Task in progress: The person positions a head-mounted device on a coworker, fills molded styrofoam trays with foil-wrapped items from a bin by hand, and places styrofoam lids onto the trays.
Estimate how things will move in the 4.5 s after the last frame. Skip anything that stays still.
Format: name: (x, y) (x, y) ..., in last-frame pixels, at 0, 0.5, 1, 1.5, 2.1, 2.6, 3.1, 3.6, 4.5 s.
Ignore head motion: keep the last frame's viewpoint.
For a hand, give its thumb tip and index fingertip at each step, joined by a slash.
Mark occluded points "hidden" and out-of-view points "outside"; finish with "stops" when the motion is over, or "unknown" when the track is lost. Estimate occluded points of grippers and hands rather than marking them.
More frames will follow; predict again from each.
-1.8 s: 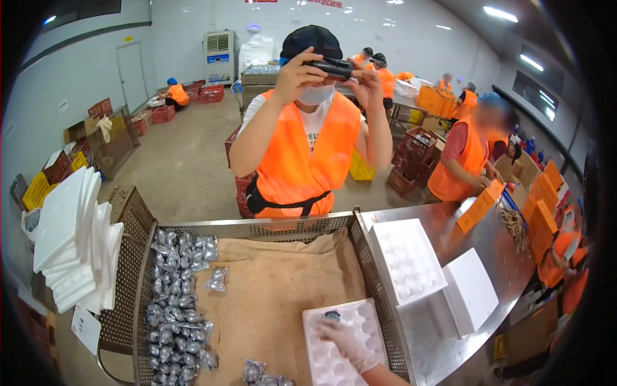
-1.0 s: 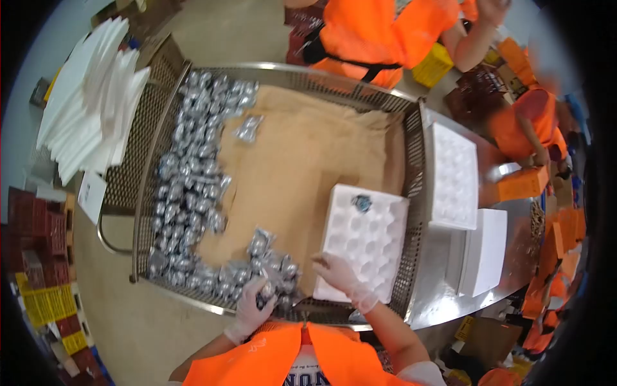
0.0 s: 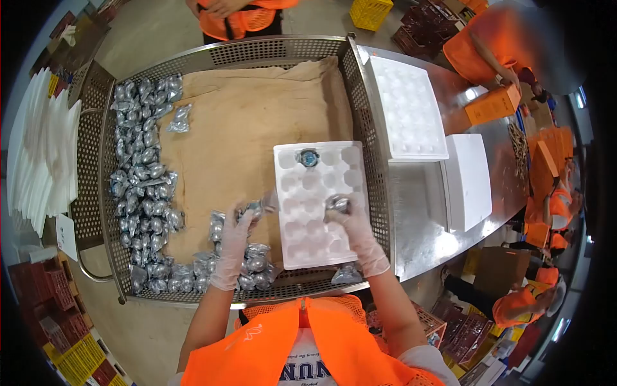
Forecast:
foil-wrapped item: (253, 209) (287, 180) stops
foil-wrapped item: (337, 205) (350, 170) (350, 174) (329, 157) (325, 155) (330, 158) stops
foil-wrapped item: (219, 227) (219, 227) (219, 227) (219, 227) (219, 227) (203, 221) (274, 214) (298, 208) (293, 209)
foil-wrapped item: hidden hidden hidden hidden (237, 238) (232, 242) (285, 157) (286, 159) (288, 162)
left hand: (252, 213)/(248, 200) (289, 188)/(282, 172) (293, 188)/(294, 180) (293, 186)/(292, 177) (226, 234)/(213, 219) (211, 229)/(200, 219) (278, 225)/(272, 201) (300, 216)/(301, 206) (228, 266)/(227, 264)
right hand: (331, 207)/(331, 198) (354, 163)/(351, 159) (356, 170)/(347, 164) (332, 160)/(329, 153) (324, 157)/(325, 156) (229, 253)/(244, 242) (290, 157)/(291, 142) (291, 160)/(290, 159) (221, 245)/(216, 241)

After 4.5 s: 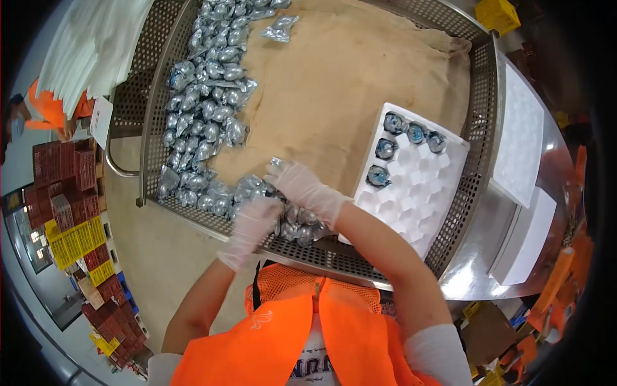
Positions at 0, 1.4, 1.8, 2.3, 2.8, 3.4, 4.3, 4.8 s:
foil-wrapped item: (277, 170) (408, 159) stops
foil-wrapped item: (270, 206) (369, 210) (366, 204) stops
foil-wrapped item: hidden hidden (325, 202) (277, 192) (289, 200) (395, 199) (403, 186) (404, 185)
foil-wrapped item: hidden hidden hidden (312, 208) (338, 212) (470, 173) (452, 150) (450, 150)
left hand: (280, 209)/(279, 206) (372, 227)/(377, 199) (364, 236)/(367, 206) (275, 213)/(287, 192) (270, 200)/(291, 184) (390, 215)/(398, 180) (397, 198)/(403, 185) (403, 195)/(401, 180)
right hand: (280, 180)/(276, 174) (415, 175)/(421, 160) (367, 216)/(368, 206) (356, 205)/(356, 206) (343, 226)/(342, 205) (458, 175)/(482, 168) (454, 151)/(459, 147) (458, 153)/(457, 156)

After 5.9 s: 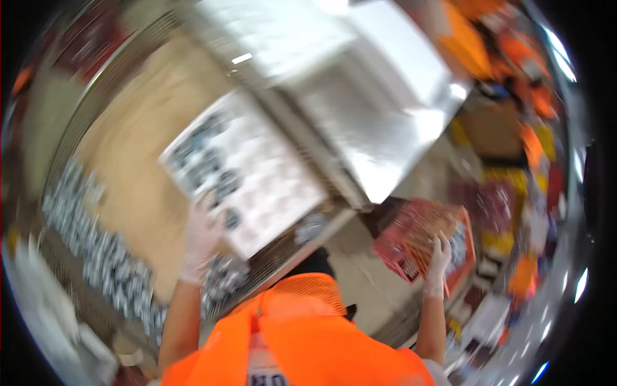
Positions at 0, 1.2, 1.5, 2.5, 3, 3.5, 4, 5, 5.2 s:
foil-wrapped item: hidden (227, 140) (228, 108) stops
foil-wrapped item: hidden hidden (223, 270) (222, 146) (226, 147) stops
foil-wrapped item: hidden hidden hidden (214, 268) (217, 279) (207, 291) (241, 133) (248, 129) (248, 129)
foil-wrapped item: hidden hidden hidden hidden hidden (197, 285) (207, 281) (248, 201) (248, 203)
foil-wrapped item: (310, 228) (310, 228) (310, 228) (310, 228) (310, 228) (310, 228) (310, 228) (302, 232) (289, 218)
left hand: (220, 214)/(211, 192) (238, 270)/(238, 266) (228, 280)/(220, 263) (224, 276)/(215, 257) (216, 297)/(203, 280) (215, 301)/(206, 283) (216, 280)/(201, 265) (252, 207)/(245, 199) (249, 208)/(243, 202)
right hand: (435, 236)/(439, 229) (222, 153)/(227, 126) (222, 115)/(231, 99) (228, 156)/(217, 137) (228, 146)/(228, 143) (220, 291)/(213, 288) (240, 131)/(244, 120) (305, 222)/(293, 225) (294, 224)/(275, 239)

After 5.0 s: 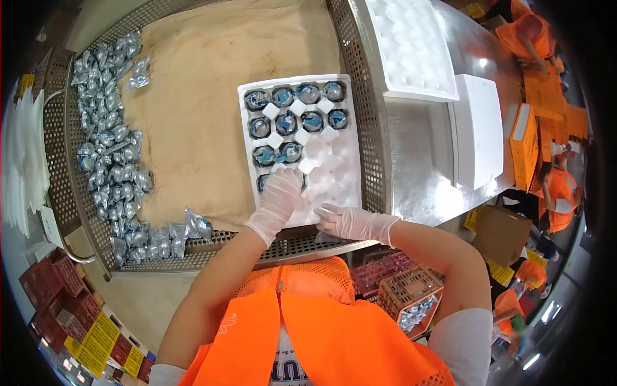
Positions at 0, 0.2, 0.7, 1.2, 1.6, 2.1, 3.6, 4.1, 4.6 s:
foil-wrapped item: (328, 234) (327, 217) (325, 159) (313, 151) stops
foil-wrapped item: (198, 225) (198, 225) (198, 225) (198, 225) (198, 225) (191, 224) (346, 147) stops
foil-wrapped item: (177, 237) (177, 237) (177, 237) (177, 237) (177, 237) (178, 233) (274, 207) (276, 220) (275, 209)
left hand: (299, 188)/(297, 177) (298, 187)/(294, 179) (296, 185)/(299, 184) (302, 187)/(298, 184) (250, 193)/(250, 176) (186, 255)/(173, 239) (279, 207)/(268, 205) (275, 224)/(274, 198) (282, 213)/(274, 208)
right hand: (336, 227)/(323, 224) (326, 224)/(301, 228) (326, 177)/(337, 146) (322, 153)/(321, 148) (317, 152)/(313, 143) (194, 239)/(201, 218) (340, 146)/(357, 139) (345, 151)/(344, 147) (332, 174)/(341, 152)

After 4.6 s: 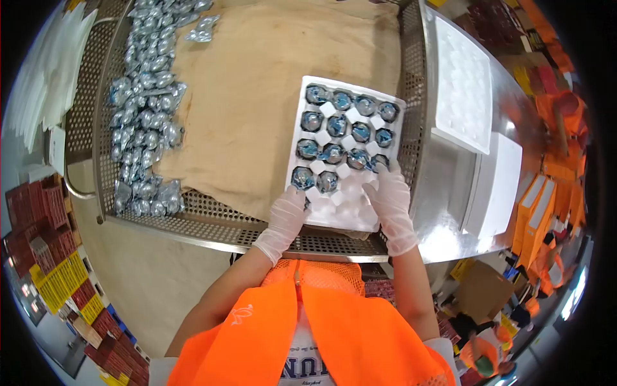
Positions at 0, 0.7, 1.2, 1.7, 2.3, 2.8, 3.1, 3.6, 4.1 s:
foil-wrapped item: (171, 194) (156, 194) (322, 209) stops
foil-wrapped item: hidden hidden (146, 188) (222, 200) (353, 193) (350, 186) stops
foil-wrapped item: hidden hidden (158, 199) (251, 184) (255, 179) (248, 175) (196, 195) (199, 210) (350, 210)
foil-wrapped item: hidden hidden (172, 135) (172, 135) (172, 135) (172, 135) (172, 135) (262, 137) (375, 191)
left hand: (307, 208)/(302, 202) (144, 207)/(142, 205) (150, 195)/(142, 181) (207, 207)/(223, 188) (259, 206)/(258, 191) (266, 192)/(279, 177) (195, 188)/(192, 181) (190, 217)/(189, 200) (351, 222)/(351, 207)
right hand: (367, 186)/(381, 168) (164, 206)/(162, 205) (326, 210)/(333, 204) (321, 212)/(328, 197) (350, 206)/(360, 190) (344, 182)/(349, 175) (193, 147)/(202, 142) (256, 136)/(266, 125) (370, 194)/(381, 187)

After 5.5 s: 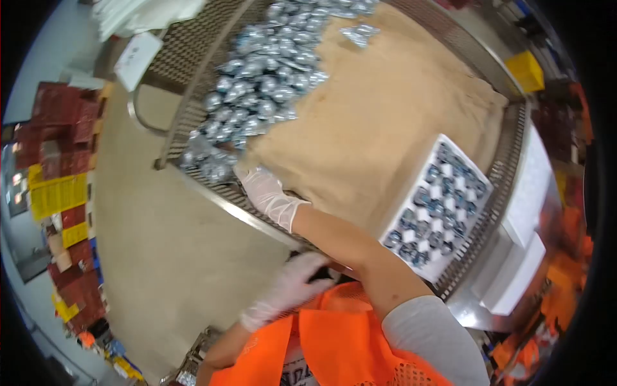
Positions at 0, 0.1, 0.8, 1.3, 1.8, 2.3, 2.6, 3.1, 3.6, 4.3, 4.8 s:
white styrofoam lid: outside outside outside outside outside outside hidden hidden (441, 197) (424, 199) (413, 187)
foil-wrapped item: (236, 170) (287, 194) (430, 264) (441, 269) (441, 269) hidden hidden hidden hidden hidden hidden
left hand: (328, 282)/(331, 257) (309, 275)/(312, 246) (416, 246)/(425, 221) (439, 222)/(453, 205) (436, 210)/(437, 208) (279, 19)/outside unknown
right hand: (248, 185)/(245, 175) (289, 200)/(286, 180) (435, 263)/(434, 262) (459, 262)/(463, 253) (457, 224)/(452, 220) (445, 212)/(445, 214) (412, 219)/(420, 214) (410, 218)/(420, 208) (471, 246)/(478, 225) (446, 243)/(458, 245) (470, 256)/(463, 238)

